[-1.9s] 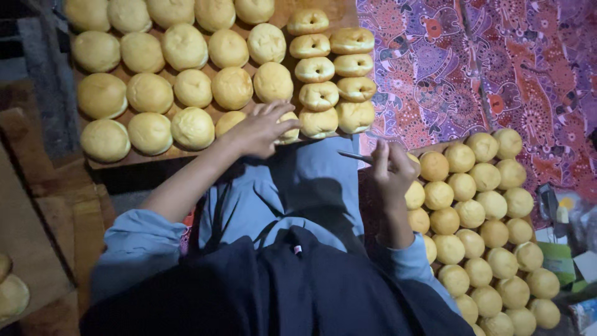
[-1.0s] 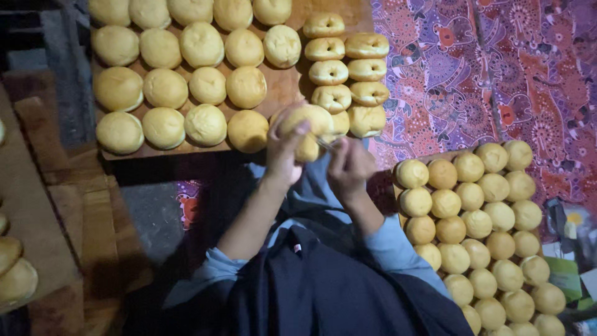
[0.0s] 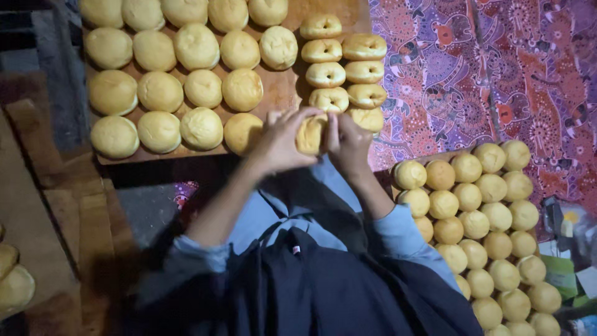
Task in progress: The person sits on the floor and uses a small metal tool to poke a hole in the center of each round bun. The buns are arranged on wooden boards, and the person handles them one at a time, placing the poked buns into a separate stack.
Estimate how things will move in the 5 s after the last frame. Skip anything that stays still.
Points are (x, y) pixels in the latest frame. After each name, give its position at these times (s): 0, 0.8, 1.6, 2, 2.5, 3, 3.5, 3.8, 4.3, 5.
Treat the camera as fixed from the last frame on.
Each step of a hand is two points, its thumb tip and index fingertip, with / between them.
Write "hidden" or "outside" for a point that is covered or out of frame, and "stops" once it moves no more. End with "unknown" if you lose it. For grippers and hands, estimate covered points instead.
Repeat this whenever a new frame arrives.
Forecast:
thin metal poking tool: (357, 144) (395, 155) hidden hidden (339, 134) (415, 159) (386, 154) (345, 138) (345, 146) (380, 133)
round golden bun: (312, 134) (289, 105) stops
round golden bun: (278, 48) (282, 50) (319, 150) (318, 151) (318, 127) (289, 80) stops
round golden bun: (268, 9) (268, 9) (268, 9) (268, 9) (268, 9) (268, 9) (287, 15) (286, 88) (324, 135) (316, 130)
left hand: (314, 162)/(315, 118) (288, 57)/(269, 32) (319, 126)/(324, 116) (318, 129)/(323, 122) (312, 153)/(325, 109) (279, 89)/(299, 70) (291, 31)/(274, 6) (263, 73)/(268, 67) (327, 125)/(326, 108) (323, 118)/(318, 104)
right hand: (335, 117)/(335, 128) (429, 146)/(413, 157) (342, 132)/(339, 143) (333, 129)/(337, 144) (356, 118)/(353, 131) (451, 148)/(435, 163) (419, 145)/(405, 156) (378, 132)/(368, 138) (355, 127)/(349, 138) (339, 108)/(339, 122)

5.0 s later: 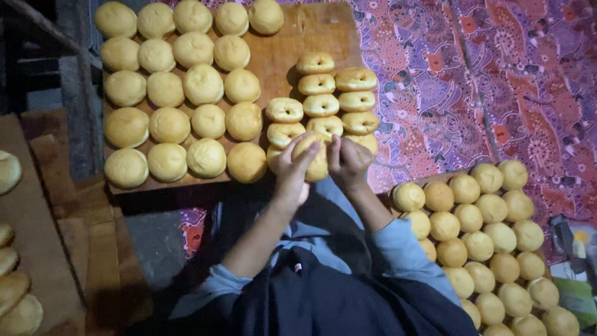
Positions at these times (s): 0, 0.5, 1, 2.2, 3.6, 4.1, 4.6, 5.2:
thin metal poking tool: (374, 158) (398, 148) (422, 182) (365, 163) (435, 206) (379, 189) (316, 189) (311, 203)
round golden bun: (312, 157) (281, 89) stops
round golden bun: (266, 16) (266, 16) (267, 16) (345, 186) (279, 68) stops
round golden bun: (246, 162) (246, 162) (246, 162) (246, 162) (246, 162) (248, 161) (250, 172) (275, 190)
left hand: (319, 145)/(315, 131) (278, 105)/(297, 85) (265, 14)/outside (347, 166)/(354, 158) (273, 82)/(292, 60) (245, 160)/(228, 149) (265, 178)/(243, 154) (258, 178)/(261, 164)
right hand: (334, 135)/(335, 148) (438, 137)/(422, 149) (456, 176)/(439, 186) (372, 166)/(371, 182) (470, 203)/(451, 210) (401, 185)/(393, 192) (331, 185)/(329, 188) (330, 205)/(329, 207)

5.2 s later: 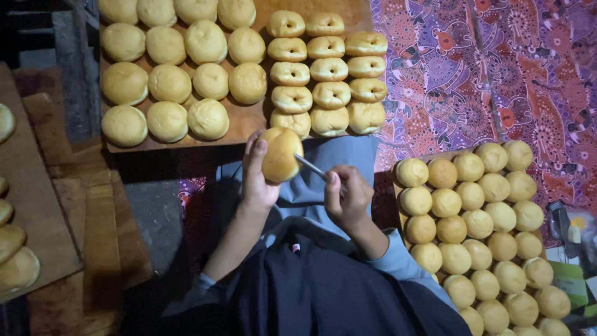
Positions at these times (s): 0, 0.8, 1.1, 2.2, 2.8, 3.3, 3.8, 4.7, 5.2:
thin metal poking tool: (314, 169) (326, 159) (339, 159) (377, 159) (391, 174) (385, 176) (335, 165) (341, 158) (354, 154)
round golden bun: (279, 154) (308, 159) (304, 159) (255, 128) (252, 121) stops
round golden bun: (247, 83) (247, 83) (247, 83) (247, 83) (247, 83) (249, 83) (254, 120) (320, 161) (306, 152)
left hand: (261, 143)/(264, 131) (304, 147)/(300, 134) (303, 146)/(301, 133) (243, 146)/(269, 119) (260, 148)/(265, 109) (253, 86)/(228, 70) (231, 109)/(236, 98) (316, 145)/(320, 135) (320, 161)/(303, 127)
right hand: (334, 172)/(332, 174) (334, 146)/(332, 157) (326, 142)/(327, 157) (406, 141)/(395, 156) (419, 161)/(407, 174) (413, 162)/(401, 176) (363, 152)/(355, 162) (351, 148)/(349, 156) (329, 134)/(329, 146)

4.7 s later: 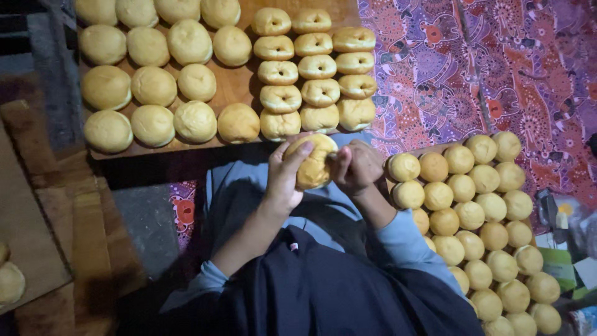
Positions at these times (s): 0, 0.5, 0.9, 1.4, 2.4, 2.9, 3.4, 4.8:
thin metal poking tool: (333, 157) (346, 152) (356, 148) (391, 164) (320, 144) (319, 166) (321, 172) (403, 162)
round golden bun: (312, 161) (297, 152) (236, 102) stops
round golden bun: (232, 46) (232, 46) (232, 46) (232, 46) (275, 143) (293, 167) (301, 174) (240, 77)
left hand: (307, 144)/(311, 133) (312, 160)/(294, 126) (236, 122)/(249, 93) (236, 68)/(239, 63) (269, 138)/(269, 117) (299, 156)/(306, 143) (310, 156)/(312, 144) (241, 89)/(247, 65)
right hand: (343, 147)/(340, 154) (320, 132)/(320, 144) (388, 128)/(376, 142) (426, 150)/(412, 163) (352, 136)/(343, 143) (328, 145)/(331, 160) (319, 151)/(325, 165) (437, 149)/(421, 162)

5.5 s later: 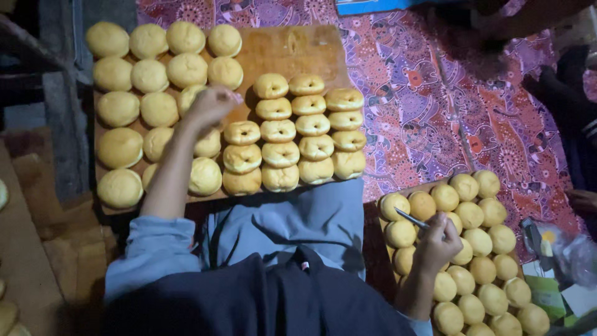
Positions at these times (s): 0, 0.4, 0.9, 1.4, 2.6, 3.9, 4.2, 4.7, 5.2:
thin metal poking tool: (412, 219) (390, 213) (308, 174) hidden hidden (386, 196) (361, 189) (315, 160) hidden
round golden bun: (225, 73) (238, 76) (274, 167) (302, 199) (287, 170) (237, 112) stops
round golden bun: (224, 41) (224, 41) (224, 41) (224, 41) (224, 41) (230, 41) (253, 64) (277, 155) (316, 184)
left hand: (238, 100)/(236, 102) (247, 83)/(225, 61) (254, 149)/(260, 136) (303, 174)/(300, 159) (300, 187)/(290, 149) (239, 43)/(208, 17) (252, 67)/(243, 45) (272, 146)/(274, 132) (318, 170)/(316, 154)
right hand: (443, 213)/(427, 224) (417, 206)/(406, 217) (335, 167)/(328, 171) (328, 171)/(325, 184) (309, 146)/(311, 156) (410, 188)/(398, 198) (382, 177)/(374, 187) (343, 152)/(336, 157) (337, 174)/(334, 182)

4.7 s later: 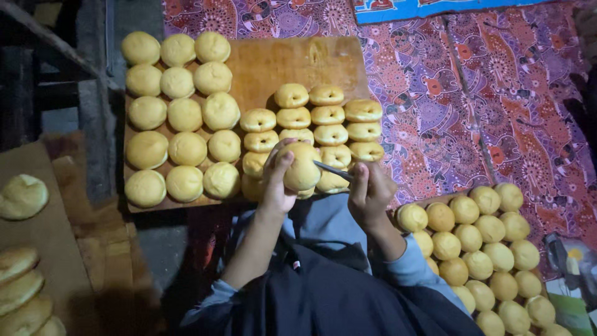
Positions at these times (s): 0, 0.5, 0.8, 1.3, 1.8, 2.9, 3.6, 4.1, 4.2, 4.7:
thin metal poking tool: (334, 171) hidden hidden hidden hidden (378, 185) (382, 204) (317, 215) (306, 215) hidden
round golden bun: (298, 166) (335, 195) (341, 201) (328, 193) (330, 194) (261, 101) stops
round golden bun: (221, 180) (221, 180) (221, 180) (221, 180) (221, 180) (221, 180) (224, 180) (234, 202) (245, 213) (299, 234)
left hand: (292, 156)/(293, 141) (336, 181)/(334, 164) (339, 183)/(338, 168) (323, 175)/(323, 164) (328, 178)/(329, 167) (261, 108)/(280, 95) (213, 165)/(202, 157) (233, 186)/(215, 172) (231, 195)/(230, 177) (297, 206)/(297, 190)
right hand: (362, 164)/(355, 168) (356, 185)/(352, 193) (353, 186)/(355, 200) (355, 183)/(352, 193) (350, 175)/(348, 187) (404, 173)/(394, 183) (405, 193)/(396, 205) (337, 200)/(332, 208) (326, 202)/(322, 209) (316, 207)/(316, 212)

